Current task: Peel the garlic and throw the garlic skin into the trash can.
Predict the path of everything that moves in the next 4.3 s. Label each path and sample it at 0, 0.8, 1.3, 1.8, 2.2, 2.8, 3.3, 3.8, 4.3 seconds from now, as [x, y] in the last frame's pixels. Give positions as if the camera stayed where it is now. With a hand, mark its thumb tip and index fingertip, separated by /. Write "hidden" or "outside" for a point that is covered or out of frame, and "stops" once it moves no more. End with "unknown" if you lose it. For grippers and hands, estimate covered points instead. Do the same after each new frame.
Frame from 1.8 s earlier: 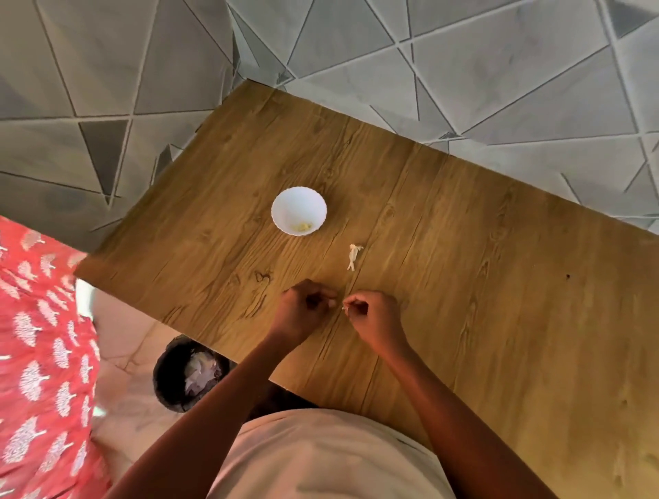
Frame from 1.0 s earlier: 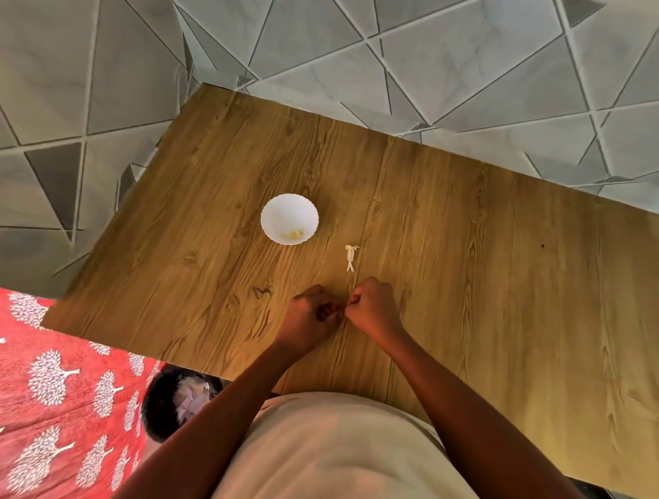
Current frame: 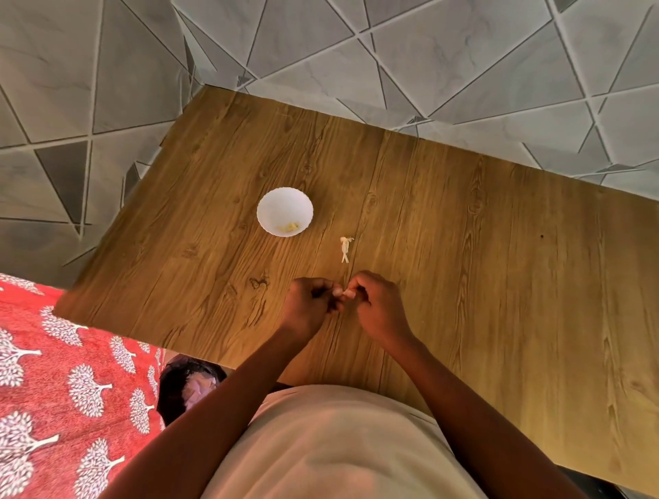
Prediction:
small garlic clove: [347, 293] [331, 298] [336, 295] [337, 290] [341, 291] [340, 291] [340, 293] [339, 287] [351, 296]
left hand: [335, 291]/[342, 296] [326, 304]/[332, 304] [328, 289]/[332, 291] [324, 291]/[329, 293] [319, 294]/[331, 290] [332, 288]/[335, 291] [328, 291]/[332, 293] [334, 288]/[339, 288] [318, 283]/[329, 283]
right hand: [358, 294]/[351, 295] [354, 296]/[343, 296] [337, 293]/[336, 291] [353, 297]/[344, 288] [347, 293]/[344, 289] [347, 288]/[345, 290] [350, 292]/[345, 290] [344, 289]/[340, 292] [350, 301]/[351, 298]

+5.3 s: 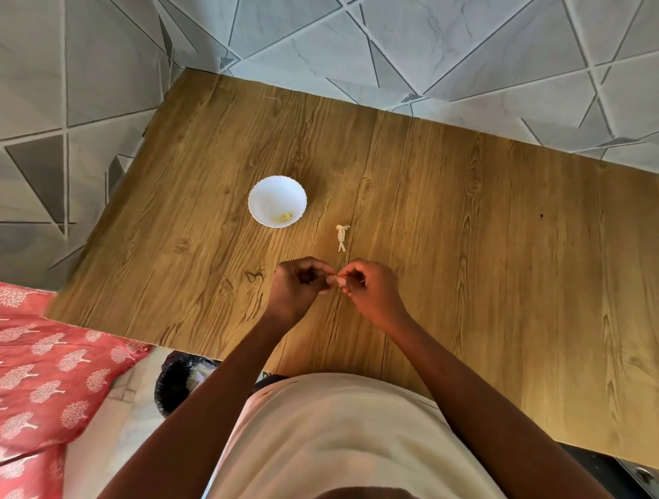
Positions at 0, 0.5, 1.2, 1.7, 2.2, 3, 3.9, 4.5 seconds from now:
small garlic clove: [338, 279] [331, 281] [338, 277] [328, 284] [281, 280] stops
left hand: [333, 281]/[332, 274] [323, 285]/[330, 279] [320, 281]/[326, 277] [304, 279]/[316, 283] [267, 316]/[272, 302] [289, 321]/[294, 299] [287, 323]/[293, 305] [282, 292]/[296, 290]
right hand: [341, 278]/[339, 277] [345, 280]/[337, 275] [345, 274]/[341, 280] [333, 287]/[332, 286] [289, 277]/[283, 278] [313, 300]/[316, 274] [325, 337]/[323, 312] [314, 320]/[305, 312]

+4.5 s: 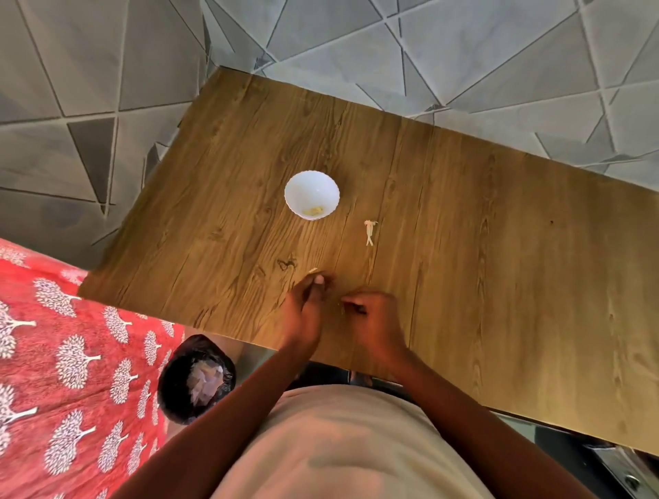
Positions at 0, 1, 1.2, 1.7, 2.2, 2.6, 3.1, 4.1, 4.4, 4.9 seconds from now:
papery garlic skin scraps: hidden hidden [335, 282] [305, 290] [305, 304] [294, 306] [284, 306] [176, 389] [193, 383] hidden
left hand: [318, 279]/[330, 277] [336, 254]/[375, 257] [334, 252]/[371, 256] [302, 260]/[335, 256] [304, 272]/[337, 271] [288, 276]/[324, 272] [280, 276]/[314, 271] [166, 375]/[178, 358] [184, 375]/[192, 360] [170, 382]/[186, 368]
right hand: [347, 307]/[338, 299] [344, 273]/[339, 272] [354, 269]/[347, 267] [377, 304]/[378, 286] [375, 295]/[368, 294] [343, 296]/[340, 297] [335, 290]/[328, 290] [177, 380]/[174, 381] [189, 378]/[187, 378] [179, 393]/[175, 388]

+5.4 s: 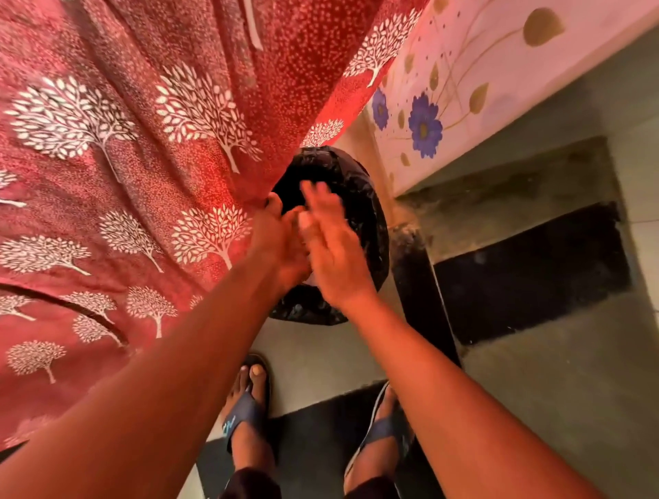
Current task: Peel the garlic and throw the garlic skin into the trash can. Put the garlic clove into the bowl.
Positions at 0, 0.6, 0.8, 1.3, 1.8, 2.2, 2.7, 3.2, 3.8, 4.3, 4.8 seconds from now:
left hand: [278, 194]/[313, 204] [330, 259]/[314, 248] [301, 196]/[328, 209] [391, 277]/[404, 263] unknown
right hand: [304, 217]/[305, 191] [319, 204]/[311, 189] [317, 193]/[300, 201] [534, 293]/[511, 281] unknown

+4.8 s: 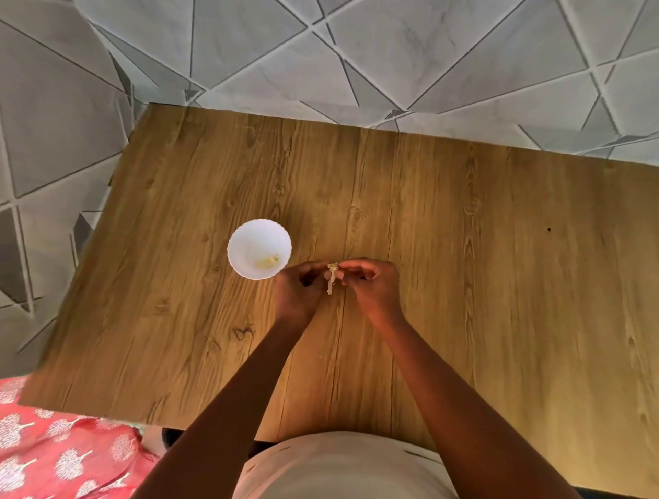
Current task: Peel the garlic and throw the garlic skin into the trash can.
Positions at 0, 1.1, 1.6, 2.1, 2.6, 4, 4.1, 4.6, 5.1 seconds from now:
small garlic clove: hidden hidden hidden hidden [351, 293] [350, 316] [351, 313] [346, 340] [343, 337]
left hand: [327, 275]/[329, 263] [327, 280]/[326, 267] [332, 277]/[327, 267] [333, 278]/[327, 267] [320, 289]/[317, 275] [358, 329]/[340, 309] [355, 327]/[341, 312] [323, 343]/[328, 334] [323, 340]/[324, 330]
right hand: [339, 275]/[341, 264] [336, 276]/[339, 266] [334, 272]/[339, 265] [336, 278]/[338, 266] [356, 290]/[352, 282] [350, 314]/[348, 309] [351, 312]/[349, 307] [346, 344]/[341, 335] [341, 339]/[338, 339]

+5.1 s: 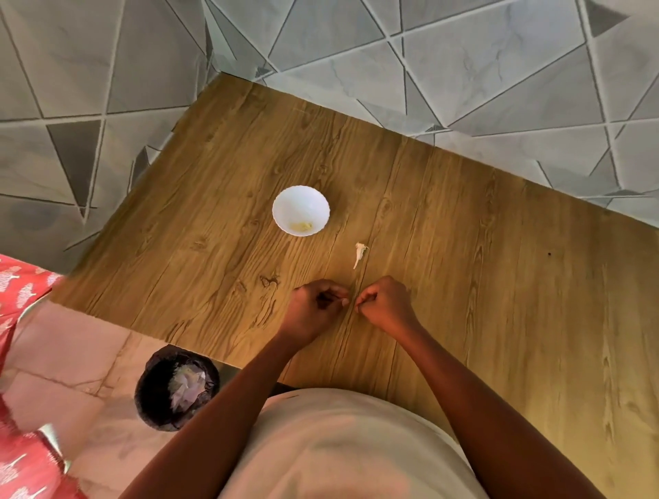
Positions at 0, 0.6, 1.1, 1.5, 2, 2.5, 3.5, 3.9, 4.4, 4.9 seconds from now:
small garlic clove: [358, 305] [357, 305] [357, 304] [359, 305] [358, 306] [358, 307] [353, 305] [347, 295] [331, 289] [331, 289]
left hand: [342, 302]/[345, 293] [351, 307]/[354, 302] [351, 306]/[353, 300] [350, 307]/[349, 305] [339, 309]/[348, 305] [342, 312]/[349, 305] [348, 310]/[349, 304] [335, 307]/[340, 299] [336, 322]/[339, 314] [342, 322]/[347, 316]
right hand: [356, 306]/[353, 306] [358, 305]/[358, 302] [359, 304]/[357, 303] [372, 306]/[362, 311] [360, 307]/[359, 306] [362, 310]/[360, 301] [362, 308]/[355, 302] [351, 294]/[349, 295] [360, 292]/[351, 288] [387, 321]/[377, 300]

